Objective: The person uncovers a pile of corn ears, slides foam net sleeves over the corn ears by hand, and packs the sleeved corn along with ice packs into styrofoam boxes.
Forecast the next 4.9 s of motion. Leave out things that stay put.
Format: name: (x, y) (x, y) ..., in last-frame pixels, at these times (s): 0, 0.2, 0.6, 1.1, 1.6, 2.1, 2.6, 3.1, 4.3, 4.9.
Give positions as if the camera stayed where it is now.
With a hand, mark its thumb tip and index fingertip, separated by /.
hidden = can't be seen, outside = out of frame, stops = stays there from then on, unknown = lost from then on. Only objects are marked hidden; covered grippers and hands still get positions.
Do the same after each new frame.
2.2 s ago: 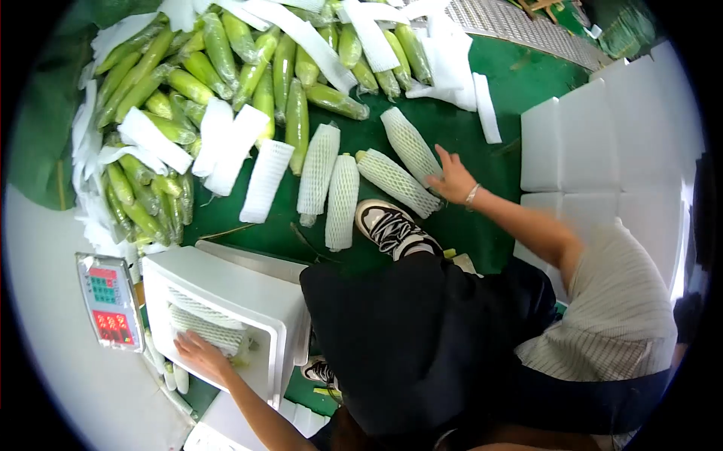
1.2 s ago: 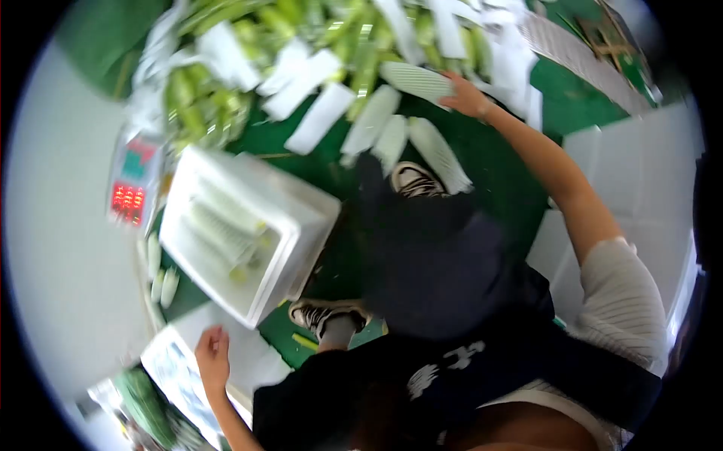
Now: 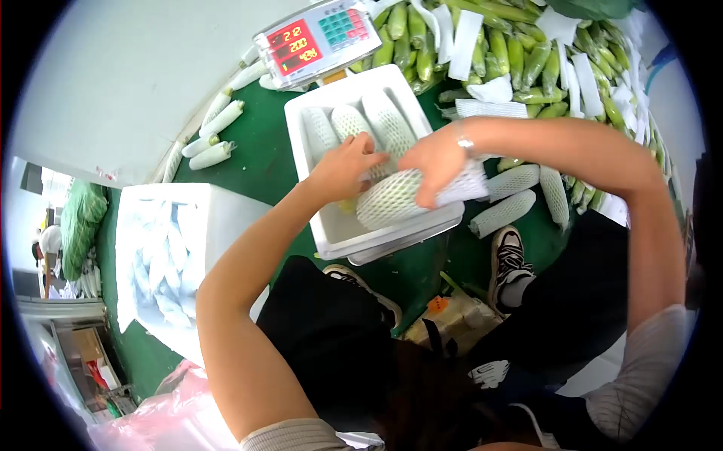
white ice pack: hidden hidden hidden hidden (165, 255) (383, 203) (374, 212) hidden hidden hidden
corn ear in foam net: (404, 195) (370, 215) (392, 214) (407, 206) (407, 206) (407, 206) (407, 206) (407, 206) hidden hidden
left hand: (364, 185)/(385, 163) (361, 190)/(380, 167) (177, 255)/(173, 248) (205, 239)/(190, 230) (165, 260)/(149, 256) (358, 198)/(353, 197) (350, 210)/(357, 195) (321, 261)/(324, 272) (589, 443)/(579, 440) (657, 286)/(654, 280)
right hand: (430, 209)/(411, 177) (400, 225)/(403, 199) (409, 218)/(382, 207) (449, 202)/(441, 189) (500, 250)/(489, 230) (378, 173)/(386, 163) (373, 187)/(370, 165) (416, 152)/(421, 148) unknown

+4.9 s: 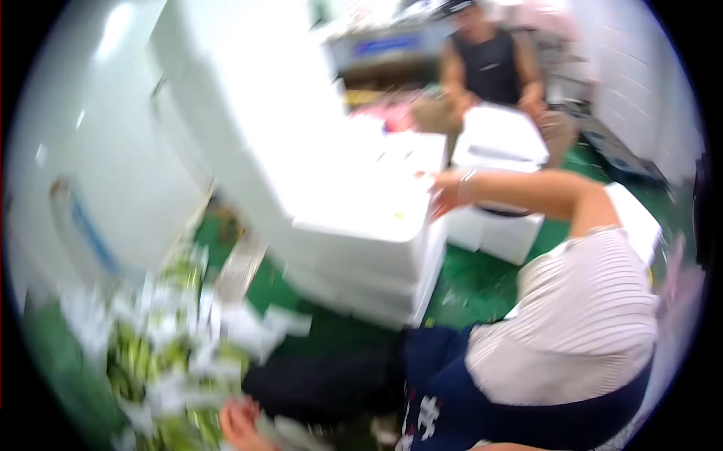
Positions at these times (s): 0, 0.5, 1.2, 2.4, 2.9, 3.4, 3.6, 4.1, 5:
white styrofoam box: (373, 203) (374, 201) (370, 205) (370, 196) (366, 198) (367, 199) (365, 199) (334, 239) hidden
left hand: (232, 406)/(233, 397) (232, 410)/(236, 407) (242, 417)/(244, 414) (261, 410)/(260, 410) (267, 416)/(263, 415) (264, 418)/(263, 417) (264, 420)/(265, 418) outside outside
right hand: (419, 176)/(418, 187) (406, 252)/(398, 214) (392, 250)/(400, 231) (395, 242)/(406, 227) (396, 243)/(404, 227) (397, 242)/(400, 227) (395, 239)/(396, 223) (299, 363)/(289, 355) (278, 400)/(254, 395)

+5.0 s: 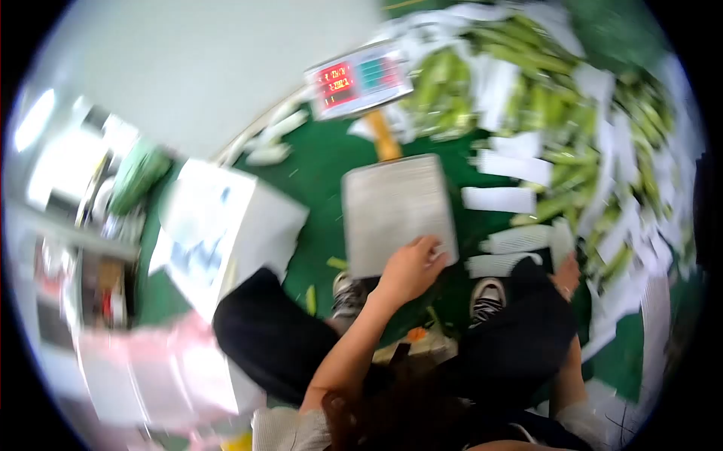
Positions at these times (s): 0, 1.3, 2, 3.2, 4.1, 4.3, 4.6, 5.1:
white styrofoam box: hidden (175, 372) (391, 222) (389, 210) stops
corn ear in foam net: (517, 239) (517, 239) (517, 239) (502, 245) (515, 270) (514, 273) (517, 274) (469, 200)
corn ear in foam net: (497, 265) (497, 265) (497, 265) (497, 265) (497, 265) (497, 265) (497, 265) (500, 198)
corn ear in foam net: (561, 242) (561, 242) (561, 242) (561, 242) (572, 286) (562, 296) (552, 291) (558, 193)
left hand: (441, 258)/(435, 248) (143, 405)/(141, 400) (412, 299)/(401, 286) (520, 250)/(511, 232) (528, 268)/(520, 263) (528, 270)/(522, 266) (530, 271)/(526, 266) (483, 220)/(472, 200)
right hand: (553, 275)/(574, 254) (406, 307)/(408, 273) (538, 306)/(554, 288) (526, 284)/(536, 266) (563, 300)/(581, 285) (560, 305)/(558, 287) (558, 299)/(565, 292) (540, 229)/(558, 198)

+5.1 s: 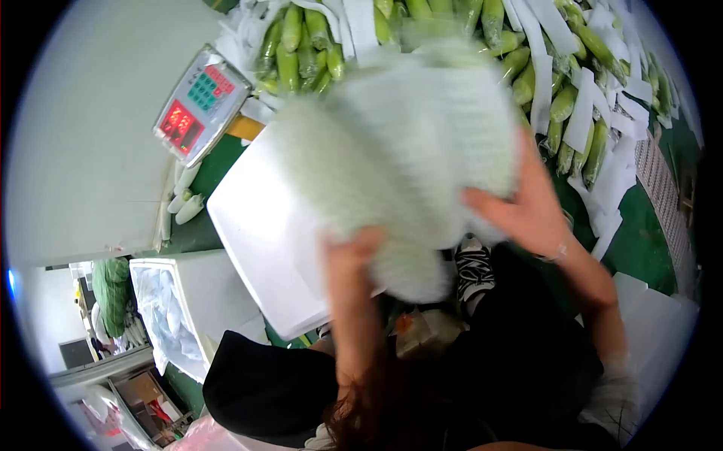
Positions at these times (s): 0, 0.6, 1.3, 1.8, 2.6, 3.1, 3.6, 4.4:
corn ear in foam net: (350, 197) (264, 203) (279, 219) stops
corn ear in foam net: (409, 152) (298, 186) hidden hidden hidden hidden hidden hidden
white foam net sleeve: (425, 138) (425, 138) (425, 138) (542, 230) (554, 238) stops
white foam net sleeve: (414, 66) (414, 66) (498, 158) (545, 140) (444, 163) (477, 214) (461, 154) (461, 160)
white foam net sleeve: (424, 95) (424, 95) (530, 166) (560, 191) (467, 205) (467, 205) (467, 205) (538, 173)
plastic-wrapped green corn ear: (481, 121) (481, 121) (481, 121) (481, 121) (481, 121) (482, 185) (458, 150) (460, 160)
left hand: (370, 232)/(355, 194) (265, 219)/(256, 214) (438, 162)/(425, 137) (513, 204)/(515, 198) (458, 125)/(449, 126) (474, 177)/(478, 185) (443, 148)/(442, 144) (473, 173)/(450, 154)
right hand: (471, 196)/(485, 130) (307, 253)/(289, 206) (492, 169)/(485, 151) (545, 146)/(550, 124) (481, 136)/(482, 139) (504, 155)/(504, 164) (476, 160)/(475, 174) (544, 165)/(545, 138)

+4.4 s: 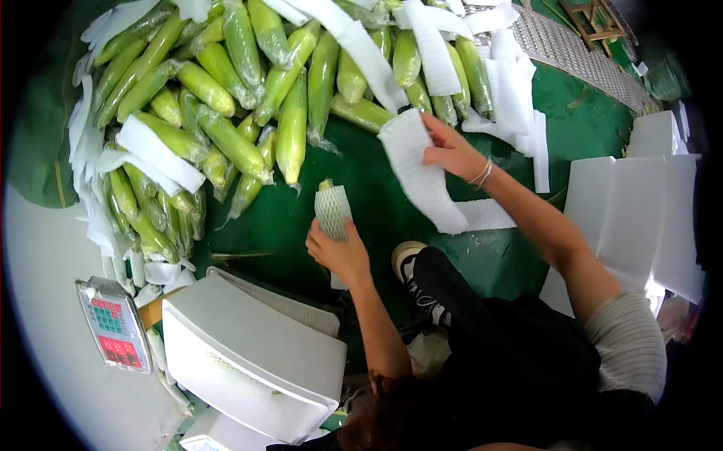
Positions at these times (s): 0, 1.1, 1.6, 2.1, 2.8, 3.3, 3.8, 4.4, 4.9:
white foam net sleeve: (333, 216) (335, 232) stops
white foam net sleeve: (420, 169) (302, 195) (387, 199) (370, 190) (399, 198) stops
plastic-wrapped green corn ear: (291, 126) (302, 119) (389, 196) (367, 183) (400, 194) stops
white foam net sleeve: (371, 65) (371, 65) (371, 65) (351, 39) (330, 176) (310, 111) (325, 258) (296, 251) (287, 250)
plastic-wrapped green corn ear: (322, 85) (322, 85) (322, 85) (322, 85) (322, 85) (322, 85) (361, 193) (308, 184) (311, 220)
left hand: (354, 217)/(320, 215) (309, 131)/(317, 149) (362, 197)/(366, 193) (378, 197)/(366, 199) (306, 120)/(314, 110) (325, 109)/(313, 105) (349, 212)/(367, 202) (307, 230)/(317, 217) (296, 235)/(307, 226)
right hand: (420, 158)/(404, 124) (322, 153)/(323, 158) (388, 165)/(390, 171) (373, 67)/(381, 43) (328, 111)/(327, 114) (339, 117)/(337, 118) (378, 199)/(381, 197) (310, 211)/(318, 215) (308, 202)/(316, 215)

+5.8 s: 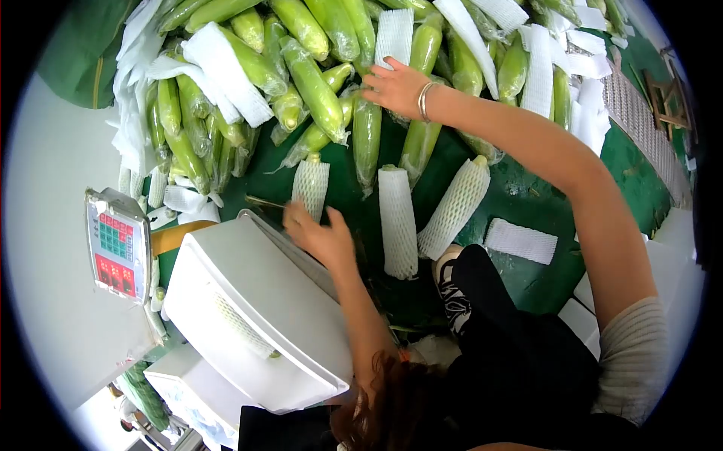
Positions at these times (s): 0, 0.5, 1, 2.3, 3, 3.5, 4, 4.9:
white foam net sleeve: (310, 191) (386, 194) hidden (324, 198) stops
plastic-wrapped green corn ear: (310, 188) (387, 193) hidden (323, 194) stops
white foam net sleeve: (393, 39) (433, 173) (422, 185) (370, 111) (407, 213) (412, 175) (425, 185) (425, 185)
plastic-wrapped green corn ear: (366, 138) (366, 138) (366, 138) (398, 167) (398, 212) (411, 176) (422, 181) (422, 181)
white foam net sleeve: (469, 39) (469, 39) (469, 39) (469, 39) (469, 39) (487, 69) (434, 99) (383, 115)
plastic-wrapped green corn ear: (424, 51) (424, 51) (424, 51) (424, 51) (424, 51) (424, 51) (424, 51) (379, 100)
left hand: (336, 210)/(306, 201) (401, 214)/(363, 203) (390, 144)/(393, 143) (373, 117)/(359, 113) (397, 208)/(390, 197) (424, 205)/(385, 187) (395, 23)/(395, 29) (395, 108)/(374, 110)
right hand: (388, 97)/(370, 93) (453, 108)/(435, 101) (403, 131)/(397, 136) (380, 125)/(394, 137) (440, 200)/(442, 192) (460, 10)/outside (421, 29)/(416, 38) (421, 104)/(424, 86)

